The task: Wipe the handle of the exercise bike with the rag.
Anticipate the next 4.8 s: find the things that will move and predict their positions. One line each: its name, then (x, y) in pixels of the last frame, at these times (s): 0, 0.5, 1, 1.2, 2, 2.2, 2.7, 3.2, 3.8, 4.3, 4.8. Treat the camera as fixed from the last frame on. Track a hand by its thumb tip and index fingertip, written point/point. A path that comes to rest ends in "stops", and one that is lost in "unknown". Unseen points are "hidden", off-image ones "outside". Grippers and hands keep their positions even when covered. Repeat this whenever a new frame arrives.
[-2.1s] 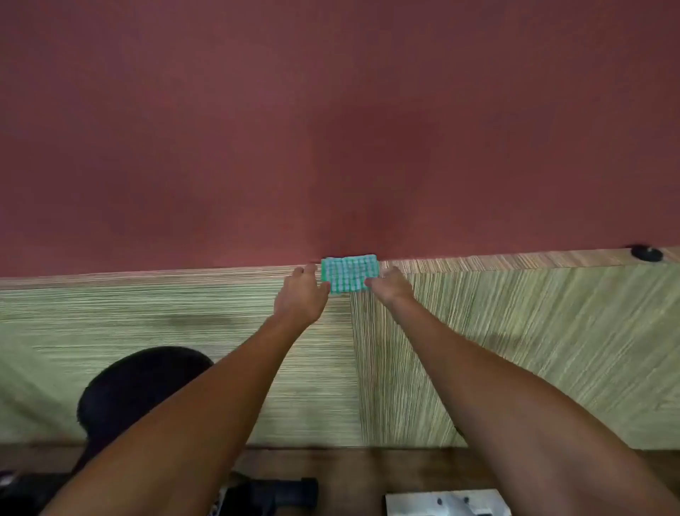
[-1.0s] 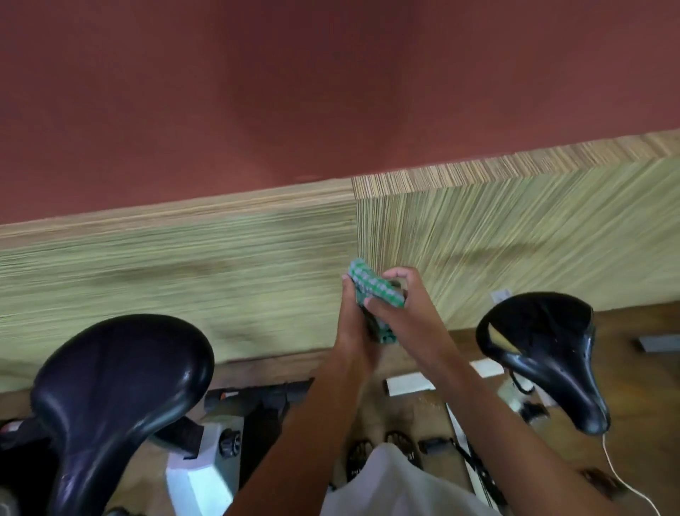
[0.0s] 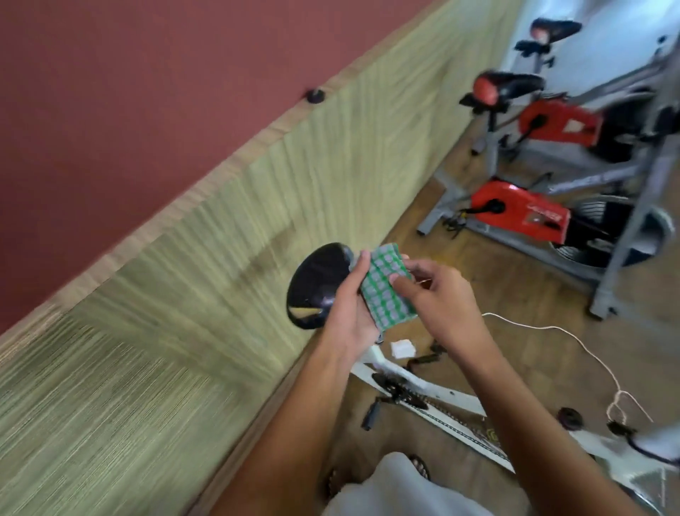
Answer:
green checked rag: (387, 287) (633, 296) outside hidden hidden hidden hidden hidden hidden outside outside
left hand: (370, 253)/(402, 259) (666, 269)/(663, 286) unknown
right hand: (391, 273)/(388, 268) (649, 282)/(661, 268) unknown

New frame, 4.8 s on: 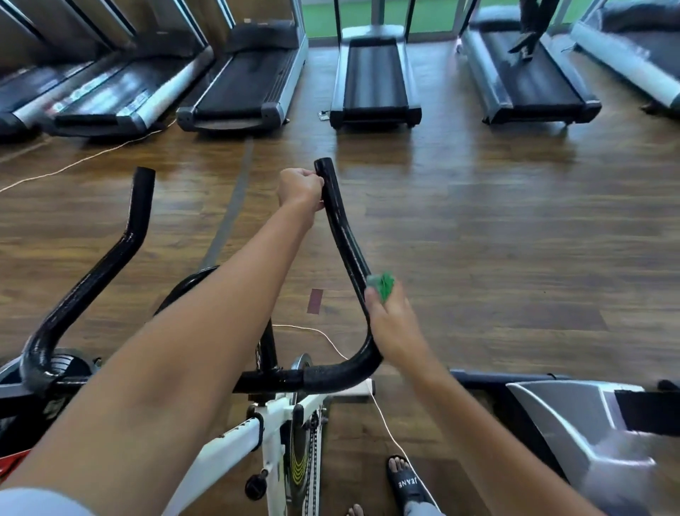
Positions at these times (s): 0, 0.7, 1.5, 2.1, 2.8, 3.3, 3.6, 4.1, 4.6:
green checked rag: (380, 286) (395, 335) (362, 334) (289, 390) (310, 393) (354, 370) (271, 337) (244, 321) (208, 273)
left hand: (317, 187)/(322, 180) (262, 322)/(250, 315) (180, 332)/(198, 313) (173, 327)/(197, 362) (170, 330)/(194, 362) (172, 328)/(198, 361) (112, 317)/(144, 329) (50, 320)/(39, 324) (46, 325)/(37, 318)
right hand: (369, 285)/(374, 280) (385, 323)/(394, 327) (346, 339)/(357, 290) (334, 396)/(271, 368) (320, 417)/(291, 386) (363, 384)/(338, 352) (267, 348)/(267, 319) (233, 334)/(250, 285) (185, 280)/(210, 251)

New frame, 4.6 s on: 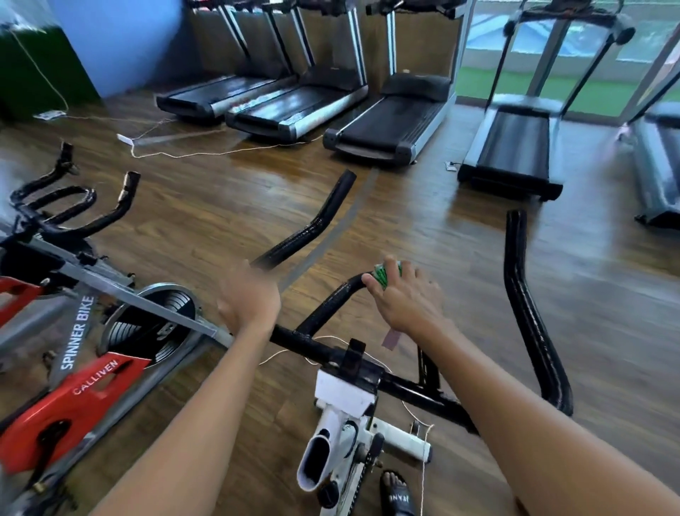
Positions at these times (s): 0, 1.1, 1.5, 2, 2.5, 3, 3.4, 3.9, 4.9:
green checked rag: (380, 276) (327, 278) (421, 275) (428, 350) (438, 316) (407, 285) (382, 261) (441, 323) (334, 341)
left hand: (253, 270)/(243, 262) (245, 269)/(243, 262) (251, 265)/(242, 263) (255, 267)/(243, 262) (258, 268)/(243, 262) (239, 264)/(244, 262) (241, 263)/(244, 263) (249, 266)/(243, 263) (249, 263)/(245, 263)
right hand: (366, 275)/(385, 257) (312, 282)/(330, 293) (406, 264)/(405, 281) (429, 306)/(414, 329) (419, 286)/(421, 308) (267, 308)/(276, 314) (364, 256)/(381, 270) (424, 320)/(439, 324) (329, 312)/(307, 325)

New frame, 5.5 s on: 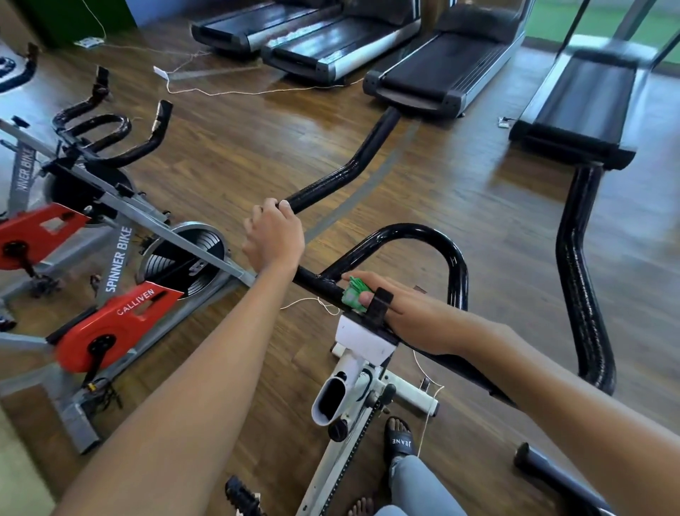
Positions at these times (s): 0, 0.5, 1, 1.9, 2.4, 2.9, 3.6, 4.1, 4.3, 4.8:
green checked rag: (357, 295) (377, 265) (323, 290) (290, 283) (288, 272) (301, 212) (264, 224) (281, 200) (322, 183) (391, 117)
left hand: (277, 202)/(275, 203) (275, 209)/(275, 199) (266, 217)/(275, 201) (267, 225)/(273, 206) (268, 216)/(274, 204) (272, 168)/(284, 191) (285, 215)/(236, 221) (300, 196)/(257, 184) (335, 187)/(300, 186) (407, 119)/(377, 102)
right hand: (361, 295)/(341, 276) (372, 257)/(354, 246) (334, 300)/(300, 292) (288, 308)/(255, 289) (288, 293)/(253, 267) (286, 191)/(268, 199) (326, 219)/(348, 239) (374, 194)/(387, 224) (372, 191)/(382, 221) (373, 191)/(381, 216)

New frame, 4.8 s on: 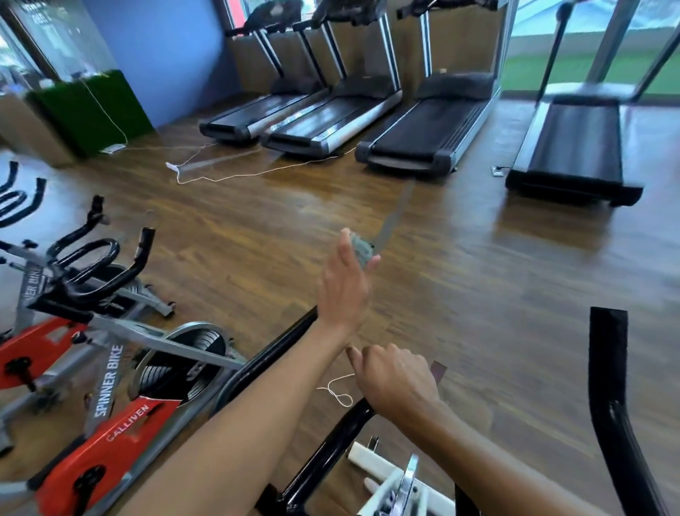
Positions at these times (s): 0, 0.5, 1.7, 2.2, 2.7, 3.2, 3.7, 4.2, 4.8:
green checked rag: (361, 250) (367, 237) (226, 465) (279, 515) outside (228, 422) (375, 294) (399, 294) (393, 289)
left hand: (378, 254)/(344, 233) (368, 213)/(367, 244) (192, 414)/(235, 429) (236, 464)/(273, 468) (252, 471)/(290, 480) (236, 398)/(241, 374) (373, 259)/(354, 254) (382, 282)/(376, 293) (362, 271)/(352, 265)
right hand: (348, 342)/(365, 361) (345, 341)/(362, 369) (358, 353)/(370, 370) (354, 355)/(370, 372) (349, 356)/(369, 373) (293, 354)/(289, 354) (374, 267)/(345, 269) (399, 267)/(379, 272) (389, 279)/(379, 272)

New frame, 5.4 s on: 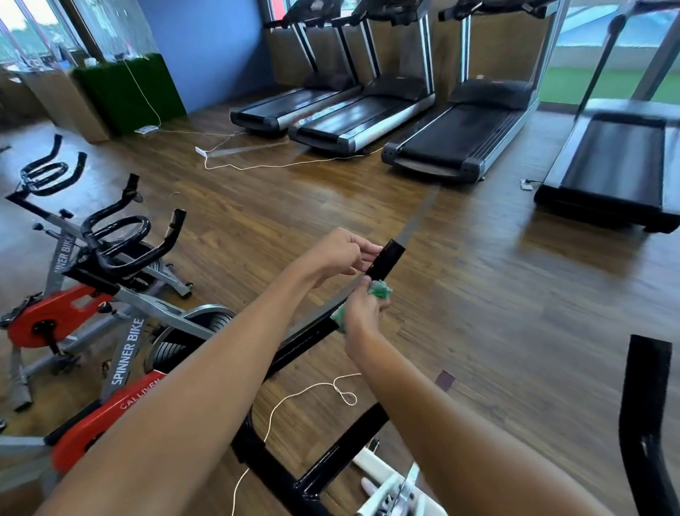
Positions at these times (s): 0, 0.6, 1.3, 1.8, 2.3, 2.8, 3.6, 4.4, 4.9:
green checked rag: (363, 300) (309, 345) (268, 429) (298, 491) (367, 402) (486, 510) outside outside outside
left hand: (352, 268)/(380, 255) (250, 362)/(266, 369) (238, 371)/(260, 371) (236, 373)/(258, 367) (310, 354)/(321, 346) (390, 399)/(382, 415) (389, 404)/(381, 427) outside/(501, 467) (504, 508)/(493, 493)
right hand: (368, 278)/(382, 298) (302, 326)/(311, 348) (238, 437)/(248, 418) outside/(264, 453) (347, 416)/(356, 400) (461, 513)/(505, 501) outside outside outside

